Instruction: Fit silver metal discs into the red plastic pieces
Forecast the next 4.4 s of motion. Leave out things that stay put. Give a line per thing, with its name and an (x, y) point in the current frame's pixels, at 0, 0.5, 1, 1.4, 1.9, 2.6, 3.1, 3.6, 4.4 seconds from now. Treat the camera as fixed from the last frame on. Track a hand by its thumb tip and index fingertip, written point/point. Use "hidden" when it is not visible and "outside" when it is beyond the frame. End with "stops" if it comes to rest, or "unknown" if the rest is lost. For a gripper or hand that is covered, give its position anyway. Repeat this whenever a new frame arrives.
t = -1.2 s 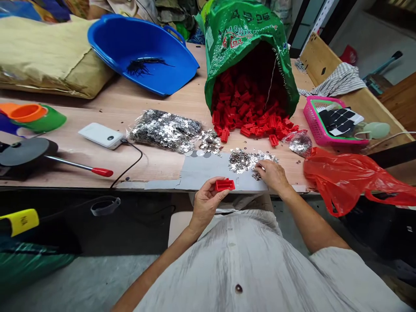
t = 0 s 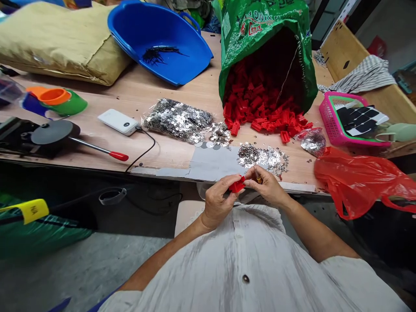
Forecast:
red plastic piece: (237, 185) (238, 192) (235, 187) (234, 185) (233, 177) (235, 174) (235, 177) (229, 173) (230, 174)
small yellow-handled screwdriver: (257, 177) (252, 182) hidden hidden hidden hidden hidden (245, 178) (239, 179)
small silver metal disc: hidden hidden hidden hidden (262, 158) (243, 177) (244, 175) hidden hidden
left hand: (241, 190)/(243, 179) (240, 196)/(244, 187) (236, 194)/(235, 181) (235, 191)/(233, 177) (234, 181)/(232, 165) (236, 176)/(237, 162) (237, 181)/(237, 166) (235, 179)/(237, 169) (236, 180)/(237, 172)
right hand: (245, 181)/(248, 180) (243, 189)/(246, 184) (257, 172)/(255, 170) (261, 159)/(261, 159) (264, 158)/(261, 157) (250, 180)/(242, 184) (248, 182)/(243, 174) (243, 180)/(238, 178) (240, 179)/(236, 179)

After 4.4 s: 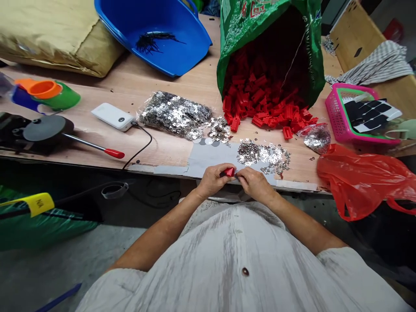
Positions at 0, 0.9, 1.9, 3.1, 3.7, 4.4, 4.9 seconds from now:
red plastic piece: (229, 172) (230, 182) hidden hidden hidden hidden hidden
red plastic piece: hidden hidden (266, 144) (230, 180) (230, 176) (234, 184) (232, 181)
left hand: (236, 179)/(237, 170) (226, 173)/(228, 179) (238, 196)/(238, 187) (232, 183)/(229, 170) (232, 181)/(228, 164) (236, 191)/(237, 173) (236, 188)/(230, 175)
right hand: (239, 178)/(236, 177) (239, 181)/(230, 176) (272, 149)/(266, 147) (261, 158)/(261, 159) (247, 177)/(240, 177) (240, 197)/(238, 196) (269, 158)/(266, 157)

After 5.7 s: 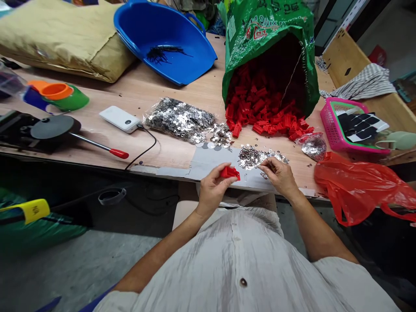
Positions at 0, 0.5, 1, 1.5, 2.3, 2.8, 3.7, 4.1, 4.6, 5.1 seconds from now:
red plastic piece: (230, 173) (239, 158) (236, 155) (238, 165) (237, 173) (237, 186) (225, 183) (224, 179) stops
small silver metal disc: (257, 166) (262, 167) (251, 167) (248, 167) (249, 166) hidden hidden hidden hidden hidden
left hand: (236, 176)/(231, 163) (240, 162)/(244, 153) (239, 158)/(240, 142) (243, 170)/(241, 158) (242, 180)/(238, 169) (243, 190)/(244, 181) (227, 190)/(224, 178) (224, 182)/(223, 168) stops
right hand: (260, 167)/(261, 168) (263, 168)/(263, 169) (254, 171)/(251, 169) (252, 169)/(250, 168) (251, 170)/(247, 169) (241, 181)/(248, 179) (250, 169)/(248, 169) (250, 166)/(247, 168) (251, 164)/(250, 166) (244, 165)/(241, 165)

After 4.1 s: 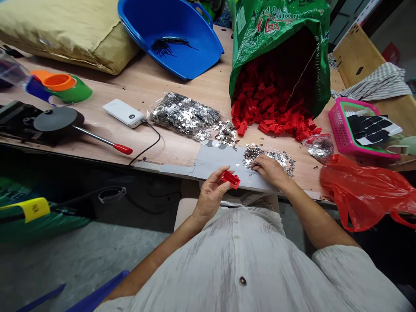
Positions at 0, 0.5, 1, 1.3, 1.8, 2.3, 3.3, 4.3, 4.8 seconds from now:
small silver metal disc: hidden hidden hidden hidden (246, 163) (242, 179) (246, 178) hidden hidden
left hand: (230, 183)/(228, 168) (231, 181)/(230, 168) (232, 182)/(229, 168) (232, 181)/(229, 168) (231, 180)/(229, 167) (233, 177)/(233, 165) (241, 186)/(238, 171) (237, 184)/(240, 173) (236, 183)/(239, 175)
right hand: (255, 167)/(252, 168) (257, 164)/(255, 166) (249, 165)/(246, 165) (248, 165)/(246, 165) (249, 165)/(248, 164) (244, 179)/(242, 182) (246, 182)/(247, 178) (246, 183)/(240, 181) (243, 181)/(239, 181)

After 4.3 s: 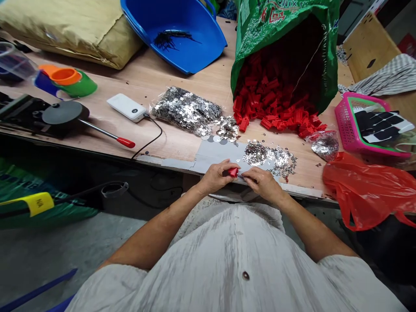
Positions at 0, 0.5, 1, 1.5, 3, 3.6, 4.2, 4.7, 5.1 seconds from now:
red plastic piece: hidden hidden hidden hidden (235, 176) (241, 184) stops
small silver metal disc: hidden hidden hidden hidden hidden (268, 170) (264, 174) (251, 183) (249, 183)
left hand: (237, 179)/(241, 169) (236, 179)/(239, 171) (232, 171)/(229, 173) (232, 169)/(233, 174) (232, 174)/(241, 175) (243, 183)/(244, 174) (247, 192)/(237, 178) (248, 193)/(245, 180) (248, 194)/(244, 182)
right hand: (246, 179)/(240, 177) (243, 177)/(239, 177) (245, 181)/(237, 169) (244, 177)/(235, 172) (239, 188)/(236, 170) (271, 174)/(269, 172) (267, 176)/(267, 177) (255, 187)/(250, 187) (253, 186)/(247, 188)

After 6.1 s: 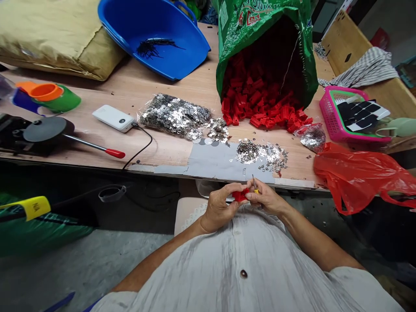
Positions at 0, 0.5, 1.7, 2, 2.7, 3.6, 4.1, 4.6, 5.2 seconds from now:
red plastic piece: (240, 195) (231, 189) (226, 179) (228, 180) (230, 182) (226, 172) (227, 172) (227, 172) (223, 174)
small yellow-handled screwdriver: (255, 187) (249, 176) (245, 173) (243, 172) (245, 171) (244, 175) (238, 177) (235, 176) hidden
left hand: (246, 203)/(245, 189) (234, 196)/(224, 185) (232, 185)/(225, 173) (233, 185)/(228, 174) (234, 185)/(233, 175) (229, 177)/(234, 167) (231, 178)/(236, 169) (231, 178)/(235, 170) (231, 175)/(228, 170)
right hand: (247, 196)/(249, 189) (241, 182)/(240, 176) (234, 173)/(232, 172) (235, 175)/(233, 174) (236, 175)/(235, 172) (242, 177)/(235, 173) (242, 178)/(235, 177) (240, 178)/(234, 179) (243, 179)/(236, 171)

